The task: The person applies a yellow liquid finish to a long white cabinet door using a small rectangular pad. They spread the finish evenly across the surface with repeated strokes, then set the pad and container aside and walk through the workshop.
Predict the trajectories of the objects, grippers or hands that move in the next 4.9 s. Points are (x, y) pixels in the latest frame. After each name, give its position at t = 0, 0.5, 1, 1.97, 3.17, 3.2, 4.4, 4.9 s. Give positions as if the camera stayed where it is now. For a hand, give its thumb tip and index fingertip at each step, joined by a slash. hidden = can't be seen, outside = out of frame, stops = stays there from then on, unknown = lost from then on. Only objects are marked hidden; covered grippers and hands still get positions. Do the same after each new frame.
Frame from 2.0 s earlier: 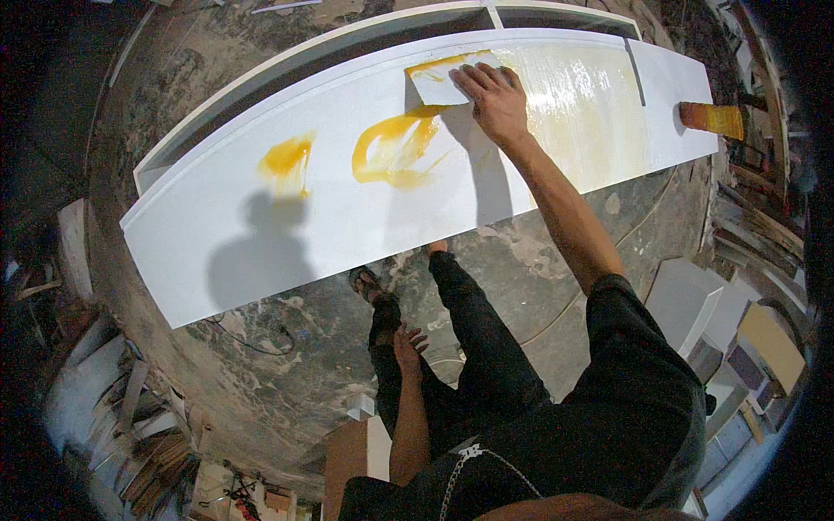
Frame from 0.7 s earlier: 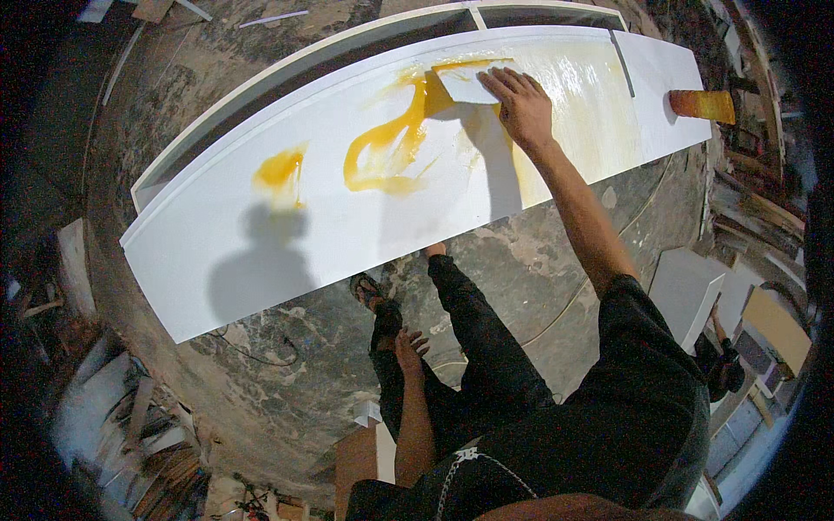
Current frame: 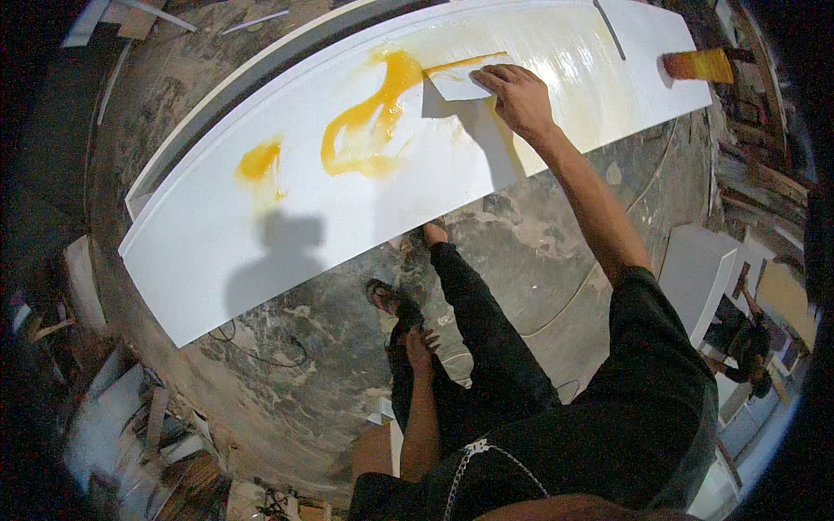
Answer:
white rectangular spreader pad: (467, 77) (513, 202) (431, 166) (354, 134) (365, 84) (364, 83) (400, 61) (401, 65)
left hand: (413, 327)/(419, 323) (397, 346)/(402, 333) (382, 341)/(391, 332) (359, 341)/(369, 334) (363, 338)/(373, 331) stops
right hand: (503, 89)/(478, 71) (547, 218)/(524, 205) (488, 187)/(441, 159) (384, 148)/(349, 128) (399, 84)/(370, 75) (399, 83)/(370, 73) (443, 72)/(405, 54) (440, 74)/(410, 60)

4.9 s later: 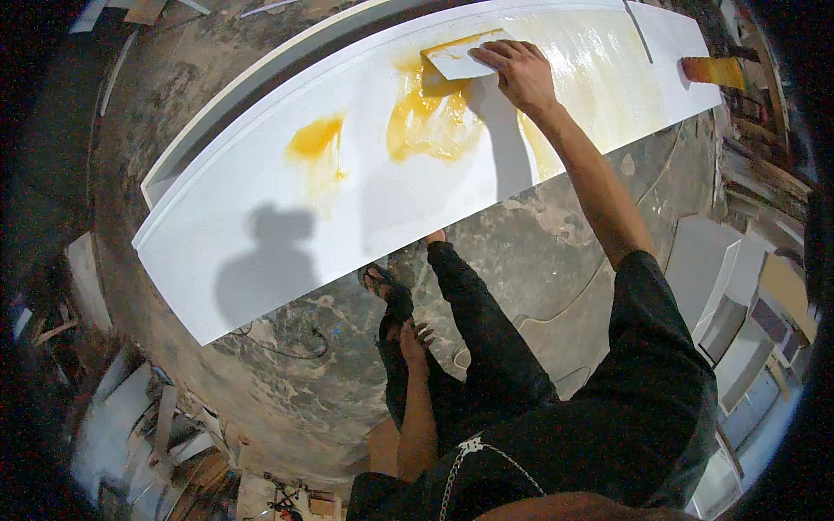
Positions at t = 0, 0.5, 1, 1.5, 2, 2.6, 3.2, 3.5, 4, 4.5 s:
white rectangular spreader pad: (467, 55) (530, 157) (504, 227) (368, 106) (388, 212) (397, 79) (415, 71) (417, 70) (422, 69) (392, 233)
left hand: (405, 324)/(413, 319) (398, 332)/(406, 328) (380, 337)/(389, 328) stops
right hand: (504, 67)/(476, 51) (568, 175)/(540, 153) (541, 249)/(513, 223) (417, 111)/(375, 95) (420, 214)/(382, 200) (435, 87)/(403, 72) (455, 77)/(420, 61) (454, 76)/(422, 61) (458, 76)/(427, 59) (410, 242)/(378, 233)

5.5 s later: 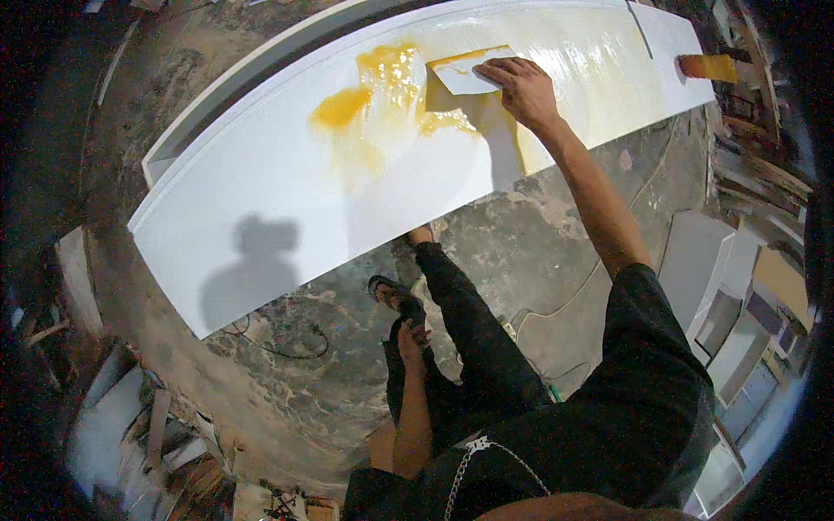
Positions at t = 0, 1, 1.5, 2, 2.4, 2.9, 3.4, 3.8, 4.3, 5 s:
white rectangular spreader pad: (472, 70) (399, 133) (299, 136) (296, 273) (404, 73) (403, 64) (397, 58) (390, 61) (370, 210) (402, 62)
left hand: (402, 324)/(412, 319) (370, 329)/(377, 322) (368, 337)/(377, 329) (354, 334)/(367, 328) (351, 330)/(362, 324) (350, 329)/(361, 323) (351, 330)/(362, 324) (352, 330)/(363, 324) stops
right hand: (507, 84)/(481, 69) (469, 151)/(421, 122) (335, 144)/(291, 128) (322, 282)/(288, 275) (443, 84)/(404, 62) (442, 77)/(405, 57) (441, 70)/(401, 49) (435, 72)/(398, 51) (401, 209)/(363, 200) (448, 71)/(412, 55)

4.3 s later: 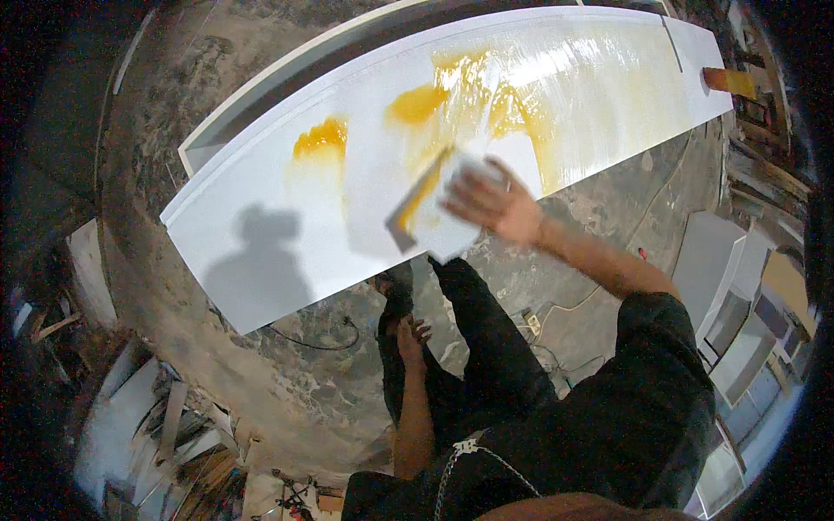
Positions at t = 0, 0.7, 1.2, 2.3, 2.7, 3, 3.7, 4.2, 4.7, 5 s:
white rectangular spreader pad: (450, 204) (479, 65) (538, 193) (438, 76) (432, 102) (429, 75) (410, 186) (448, 72) (448, 76) (463, 107)
left hand: (402, 321)/(410, 314) (408, 319)/(415, 314) (411, 332)/(417, 324) (380, 327)/(389, 321) (378, 328)/(387, 321) (378, 327)/(388, 322) (377, 327)/(387, 321) (383, 327)/(391, 321) (394, 328)/(402, 323) (398, 339)/(413, 332)
right hand: (478, 206)/(446, 195) (520, 78)/(490, 59) (569, 211)/(545, 191) (473, 89)/(446, 65) (476, 117)/(440, 90) (469, 94)/(439, 68) (440, 204)/(409, 184) (492, 89)/(455, 62) (487, 91)/(458, 69) (506, 122)/(479, 104)

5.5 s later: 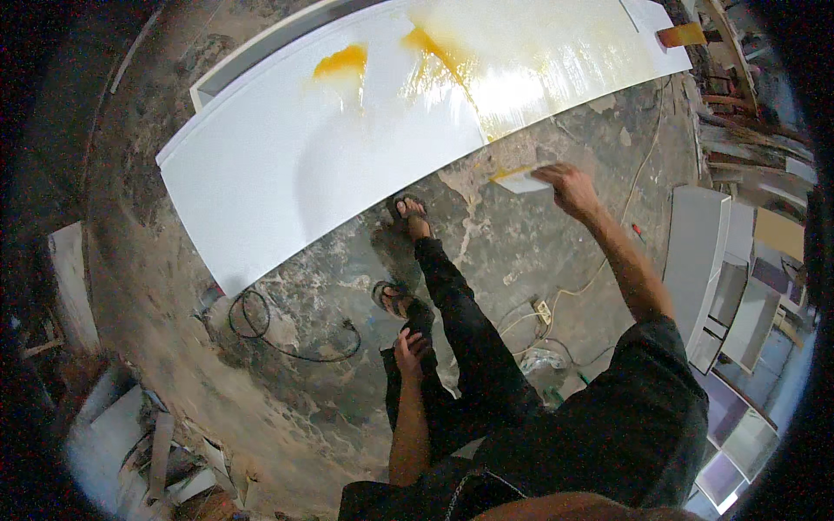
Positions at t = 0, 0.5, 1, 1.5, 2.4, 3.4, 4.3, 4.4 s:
white rectangular spreader pad: (523, 180) (411, 47) (391, 38) (404, 57) (410, 32) (494, 218) (359, 55) (360, 54)
left hand: (405, 337)/(405, 327) (370, 308)/(379, 303) (369, 306)/(379, 302) (369, 308)/(379, 304) (370, 309)/(381, 307) (373, 335)/(383, 327) (346, 317)/(360, 313) (346, 317)/(359, 312)
right hand: (560, 182)/(535, 167) (456, 57)/(425, 38) (425, 47)/(400, 29) (440, 69)/(409, 47) (449, 40)/(419, 24) (533, 217)/(511, 207) (397, 60)/(364, 44) (398, 60)/(366, 44)

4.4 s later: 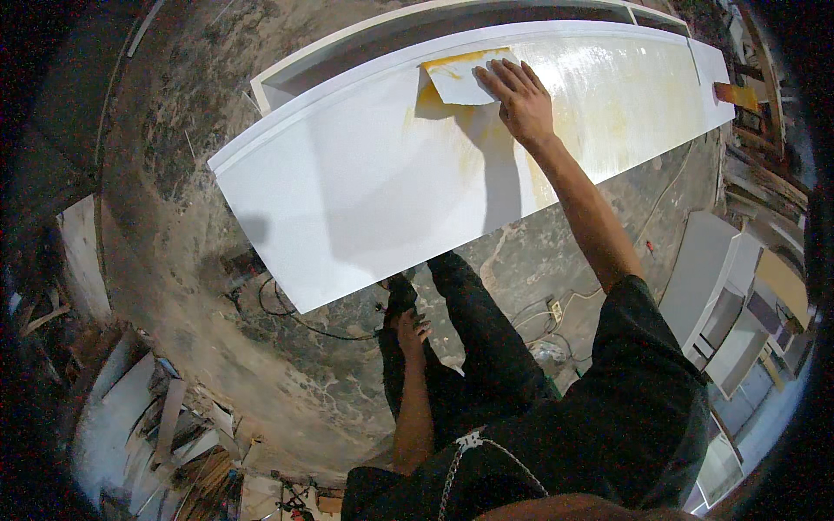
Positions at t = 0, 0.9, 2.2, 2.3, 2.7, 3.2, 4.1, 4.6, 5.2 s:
white rectangular spreader pad: (469, 77) (452, 187) (526, 232) (529, 259) (460, 152) (437, 88) (445, 80) (467, 130) (489, 282)
left hand: (402, 315)/(411, 309) (400, 320)/(409, 312) (400, 338)/(405, 328) (399, 340)/(405, 330) (391, 329)/(396, 322) (386, 334)/(393, 325) (378, 333)/(390, 325) (384, 335)/(391, 327) (358, 340)/(370, 331)
right hand: (506, 94)/(479, 70) (485, 200)/(454, 182) (561, 245)/(539, 232) (561, 266)/(540, 253) (518, 173)/(484, 148) (465, 101)/(436, 79) (491, 91)/(455, 70) (512, 145)/(484, 129) (520, 293)/(502, 279)

